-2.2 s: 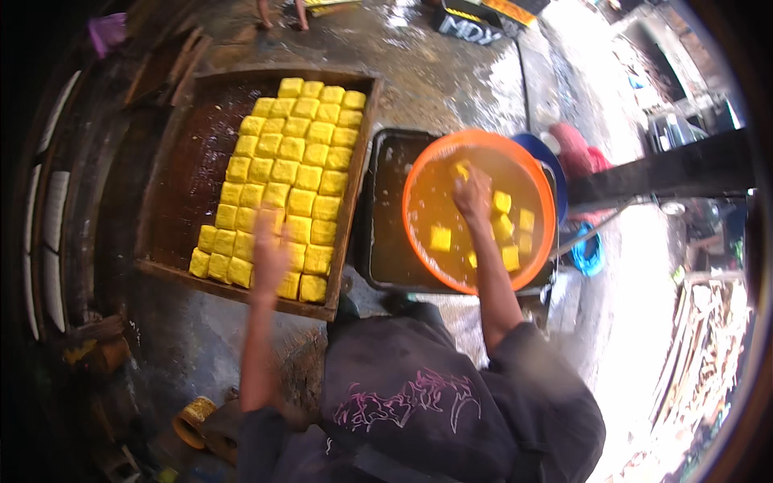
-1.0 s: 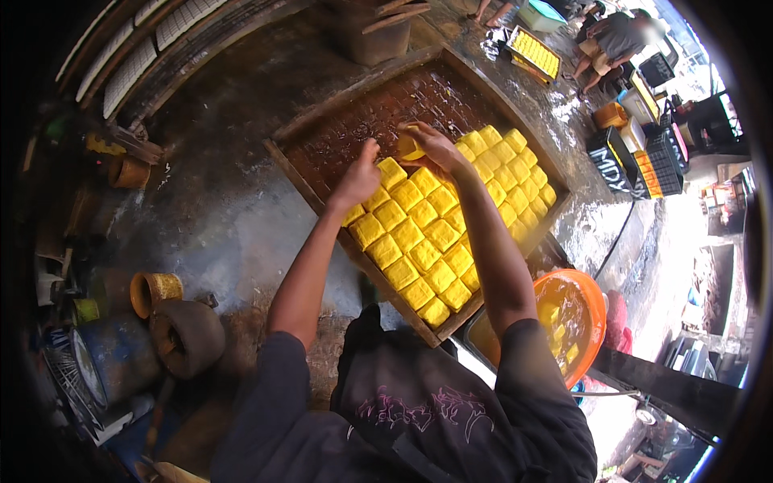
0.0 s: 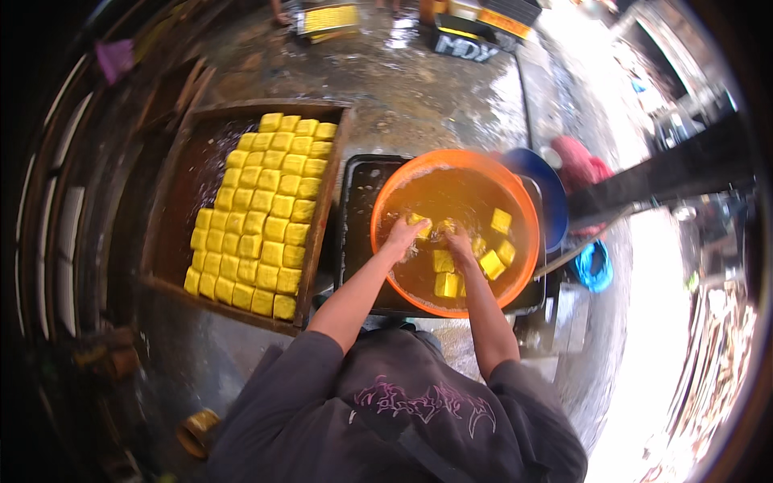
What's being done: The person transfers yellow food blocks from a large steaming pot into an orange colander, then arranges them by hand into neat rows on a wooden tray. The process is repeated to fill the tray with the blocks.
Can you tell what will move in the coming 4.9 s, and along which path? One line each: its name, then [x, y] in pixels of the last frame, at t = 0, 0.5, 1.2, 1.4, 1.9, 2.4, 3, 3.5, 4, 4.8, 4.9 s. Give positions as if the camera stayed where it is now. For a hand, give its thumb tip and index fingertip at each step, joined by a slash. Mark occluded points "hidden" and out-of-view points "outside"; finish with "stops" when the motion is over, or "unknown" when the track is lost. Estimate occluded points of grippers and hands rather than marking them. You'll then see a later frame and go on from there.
yellow tofu block: [419, 226] [254, 217] [221, 195] [219, 181] hidden hidden hidden hidden hidden hidden hidden
yellow tofu block: [446, 227] [318, 191] [223, 173] hidden hidden hidden hidden hidden hidden hidden hidden
yellow tofu block: hidden hidden hidden hidden [419, 282] [408, 276] [209, 208] [232, 161] hidden hidden hidden
yellow tofu block: hidden hidden hidden hidden hidden [475, 248] [261, 167] [233, 130] [230, 149] hidden hidden
left hand: [432, 223]/[422, 216] [233, 218]/[247, 200] [205, 195]/[204, 178] [220, 198]/[210, 177] [426, 290]/[431, 260] [423, 273]/[418, 266] [201, 201]/[210, 191] [232, 168]/[229, 153] [244, 179]/[236, 158] [460, 211]/[448, 184] [473, 200]/[468, 198]
right hand: [440, 228]/[445, 219] [320, 199]/[309, 188] [213, 185]/[214, 170] [220, 167]/[217, 152] [453, 251]/[463, 235] [466, 245]/[469, 235] [252, 170]/[252, 157] [218, 136]/[226, 124] [318, 174]/[314, 174] [466, 219]/[474, 191] [469, 215]/[481, 203]

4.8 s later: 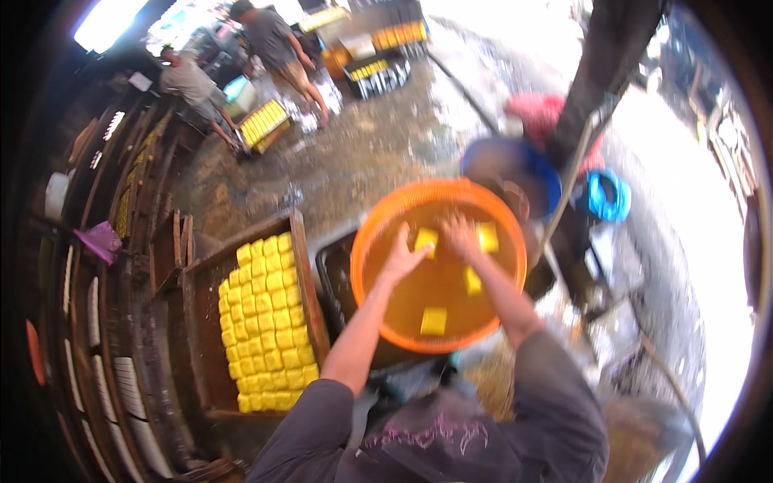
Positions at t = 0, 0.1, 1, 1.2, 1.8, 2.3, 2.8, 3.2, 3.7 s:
yellow tofu block: [426, 242] [430, 245] [217, 292] [234, 284] hidden hidden hidden hidden hidden
yellow tofu block: hidden [454, 238] [218, 257] [217, 259] hidden hidden hidden hidden hidden
yellow tofu block: [434, 321] [434, 321] [434, 321] [434, 321] [434, 321] [432, 311] [281, 370] [224, 431] [238, 384]
yellow tofu block: [487, 237] [487, 237] [487, 237] [487, 237] [487, 237] [462, 241] [285, 333] [231, 405] [231, 405]
left hand: [428, 246]/[408, 227] [436, 228]/[435, 227] [205, 286]/[207, 281] [231, 288]/[226, 280] [238, 285]/[226, 272] [440, 308]/[433, 293] [260, 388]/[262, 373] [197, 438]/[193, 417] [261, 449]/[264, 446]
right hand: [446, 245]/[438, 216] [446, 240]/[453, 221] [211, 267]/[220, 258] [212, 269]/[212, 260] [341, 276]/[336, 273] [459, 236]/[456, 234] [281, 339]/[270, 327] [200, 406]/[206, 400] [215, 392]/[219, 382]

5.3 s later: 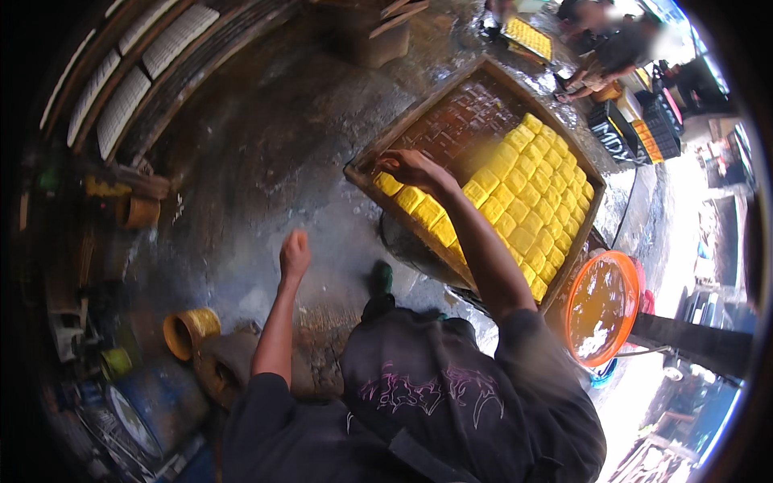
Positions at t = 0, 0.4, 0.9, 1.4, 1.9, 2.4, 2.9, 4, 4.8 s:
orange plastic colander: [600, 308] [601, 309] [617, 314] outside outside outside outside outside outside
left hand: [304, 237]/[304, 238] [360, 323]/[357, 325] [437, 378]/[438, 375] [568, 470]/[577, 460] outside outside outside outside outside
right hand: [382, 166]/[379, 161] [568, 299]/[576, 301] [621, 379]/[613, 375] outside outside outside outside outside outside

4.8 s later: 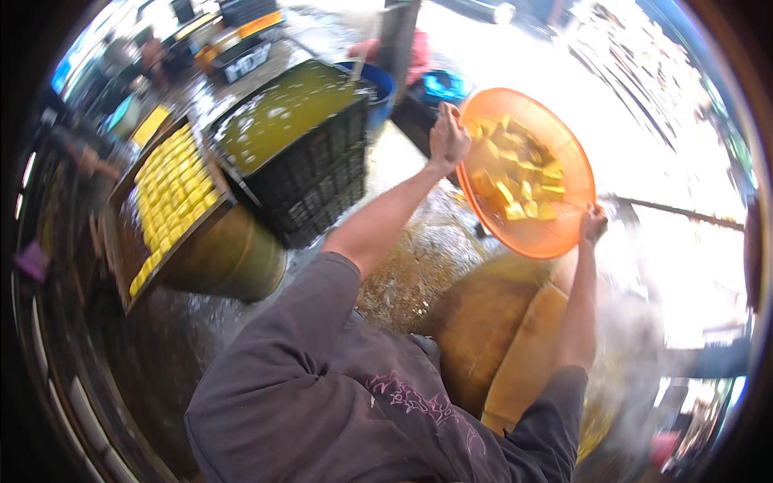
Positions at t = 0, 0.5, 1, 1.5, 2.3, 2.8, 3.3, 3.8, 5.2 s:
orange plastic colander: [525, 173] [300, 96] [290, 105] stops
yellow tofu block: hidden hidden hidden [287, 137] [150, 267] [142, 244] hidden hidden hidden
yellow tofu block: hidden hidden hidden [327, 99] [147, 245] [159, 249] hidden hidden hidden
yellow tofu block: hidden hidden hidden hidden hidden hidden hidden [267, 125] [147, 228]
yellow tofu block: hidden hidden hidden hidden hidden hidden hidden [292, 119] [145, 218]
left hand: [459, 126]/[454, 115] [244, 105]/[238, 100] [250, 143]/[235, 139] [279, 127]/[280, 133] [132, 280]/[130, 254] [157, 256]/[146, 255] [172, 190]/[165, 188] [274, 121]/[258, 124] [145, 233]/[136, 229]
right hand: [589, 203]/[590, 205] [367, 76]/[370, 76] [346, 79]/[346, 72] [321, 84]/[320, 90] [147, 246]/[143, 245] [142, 247]/[140, 248] [236, 122]/[237, 121] [286, 113]/[296, 113] [145, 218]/[138, 221]

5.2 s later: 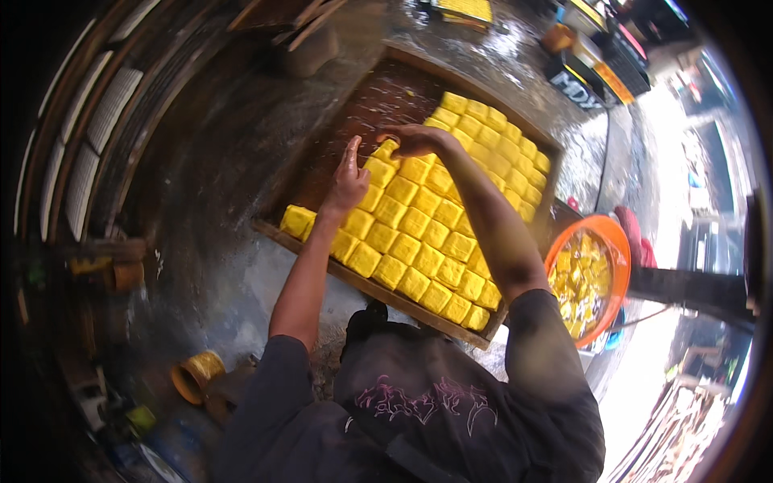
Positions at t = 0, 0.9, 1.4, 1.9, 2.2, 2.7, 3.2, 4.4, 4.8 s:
yellow tofu block: hidden hidden [549, 262] [514, 215] [344, 174] [412, 109] hidden hidden hidden
yellow tofu block: hidden hidden [572, 310] [569, 247] [401, 125] [404, 130] hidden hidden hidden
left hand: [368, 172]/[363, 144] [549, 244]/[560, 223] [562, 259]/[551, 246] [504, 205]/[513, 197] [326, 147]/[361, 134] [393, 133]/[392, 106] [414, 155]/[406, 130] [425, 131]/[419, 103] [378, 157]/[368, 136]
right hand: [388, 154]/[377, 134] [597, 324]/[606, 316] [588, 302]/[583, 294] [575, 248]/[573, 236] [392, 136]/[396, 120] [402, 108]/[405, 94] [566, 240]/[570, 233] [500, 138]/[500, 125] [561, 236]/[570, 232]

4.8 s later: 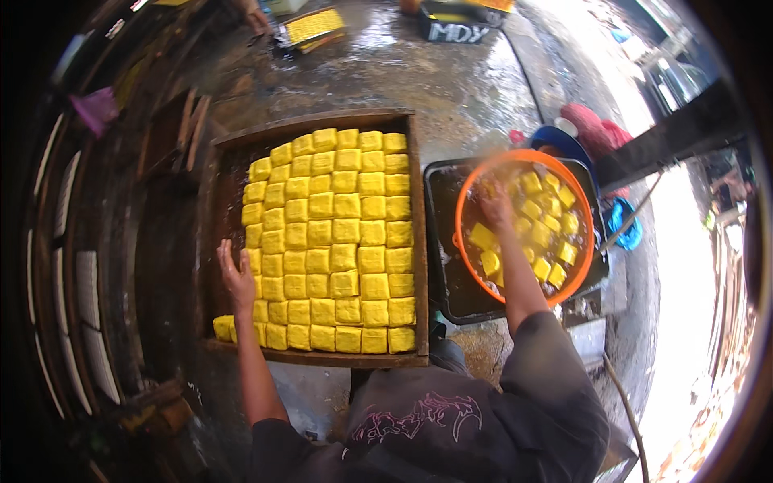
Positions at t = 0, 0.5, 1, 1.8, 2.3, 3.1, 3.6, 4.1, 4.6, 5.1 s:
yellow tofu block: [488, 191] [409, 164] [272, 144] hidden hidden hidden hidden hidden hidden hidden
yellow tofu block: hidden hidden hidden hidden [503, 189] [194, 346] [208, 319] [224, 311] [224, 311] hidden
yellow tofu block: hidden hidden hidden hidden [500, 229] [235, 309] [237, 306] [237, 306] [237, 306] hidden
yellow tofu block: hidden hidden hidden hidden hidden hidden hidden [479, 243] [482, 236] [210, 310]
yellow tofu block: hidden hidden hidden hidden hidden hidden hidden [506, 230] [510, 219] [230, 283]
left hand: [245, 248]/[230, 236] [253, 170]/[248, 157] [270, 174]/[269, 162] [466, 203]/[461, 184] [486, 174]/[493, 173] [198, 328]/[199, 319] [236, 314]/[222, 299] [409, 270]/[409, 242] [487, 241]/[487, 232] [199, 299]/[199, 293]
right hand: [484, 190]/[493, 179] [417, 154]/[404, 146] [265, 149]/[264, 138] [495, 222]/[506, 205] [511, 221]/[504, 217] [215, 310]/[219, 294] [219, 299]/[214, 280] [500, 222]/[510, 215] [510, 215]/[501, 208] [215, 290]/[215, 276]

